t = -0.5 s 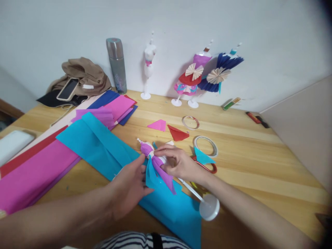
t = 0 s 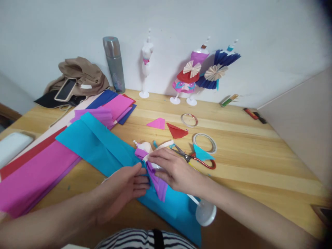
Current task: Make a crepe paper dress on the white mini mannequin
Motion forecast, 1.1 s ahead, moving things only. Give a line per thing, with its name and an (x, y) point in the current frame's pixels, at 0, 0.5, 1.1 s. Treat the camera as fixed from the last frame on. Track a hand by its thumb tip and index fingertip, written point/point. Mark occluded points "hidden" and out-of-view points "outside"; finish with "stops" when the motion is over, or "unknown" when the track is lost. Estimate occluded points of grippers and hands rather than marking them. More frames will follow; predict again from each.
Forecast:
left hand: (149, 161)/(149, 172) (149, 176)/(134, 189) (152, 119)/(150, 120)
right hand: (154, 171)/(146, 162) (187, 124)/(183, 122) (208, 135)/(207, 136)

